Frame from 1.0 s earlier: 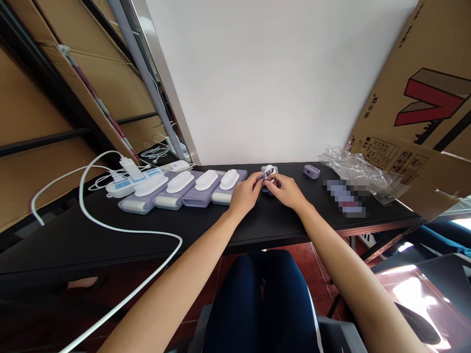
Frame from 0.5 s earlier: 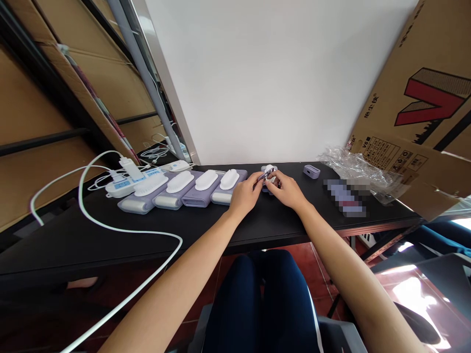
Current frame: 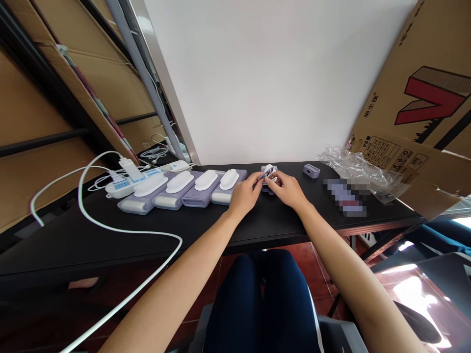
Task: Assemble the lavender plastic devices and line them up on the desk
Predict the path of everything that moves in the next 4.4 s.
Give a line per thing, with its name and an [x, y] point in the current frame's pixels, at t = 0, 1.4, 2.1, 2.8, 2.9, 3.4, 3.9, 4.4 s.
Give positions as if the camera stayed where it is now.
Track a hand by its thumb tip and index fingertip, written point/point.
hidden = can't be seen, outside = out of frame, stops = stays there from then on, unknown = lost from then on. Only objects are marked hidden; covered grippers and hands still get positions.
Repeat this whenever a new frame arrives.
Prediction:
small lavender device with clear strap: [266, 177] [268, 176] [267, 176] [265, 178] [265, 178] [265, 177] [264, 179] [254, 182]
left hand: [262, 181]/[265, 175] [264, 180]/[268, 176] [261, 179]/[264, 178] [259, 179]/[261, 179] [259, 178]/[260, 179] [261, 174]/[261, 168] [269, 180]/[269, 176] [265, 177]/[263, 188]
right hand: [266, 181]/[268, 182] [269, 179]/[277, 176] [266, 182]/[272, 173] [268, 181]/[270, 177] [268, 181]/[269, 177] [265, 184]/[263, 172] [266, 187]/[265, 184] [304, 172]/[309, 165]

